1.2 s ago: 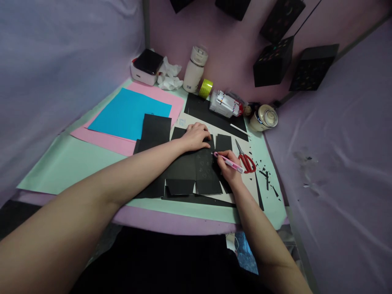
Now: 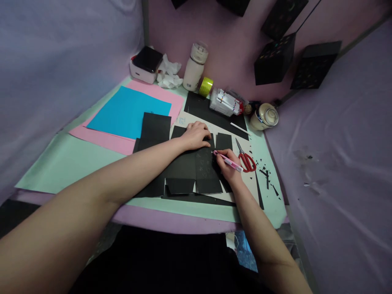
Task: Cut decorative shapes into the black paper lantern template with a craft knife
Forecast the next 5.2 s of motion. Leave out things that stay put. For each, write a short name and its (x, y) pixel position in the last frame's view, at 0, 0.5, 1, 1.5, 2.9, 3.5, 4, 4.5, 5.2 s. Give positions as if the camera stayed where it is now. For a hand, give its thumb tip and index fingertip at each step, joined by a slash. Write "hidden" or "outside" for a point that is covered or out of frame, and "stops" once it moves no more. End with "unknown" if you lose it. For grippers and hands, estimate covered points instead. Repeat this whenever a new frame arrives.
pink craft knife: (228, 161) (228, 161) (228, 160) (227, 161) (228, 161) (228, 161) (227, 162) (233, 164) (240, 162)
left hand: (210, 145)/(210, 140) (210, 145)/(210, 140) (210, 145)/(210, 140) (207, 136)/(210, 125) (207, 132)/(213, 127) stops
right hand: (218, 156)/(217, 155) (218, 155)/(217, 154) (218, 154)/(218, 154) (218, 155)/(217, 155) (219, 155)/(218, 154) (218, 155)/(217, 154) (218, 156)/(217, 155) (222, 155)/(221, 155) (233, 152)/(235, 148)

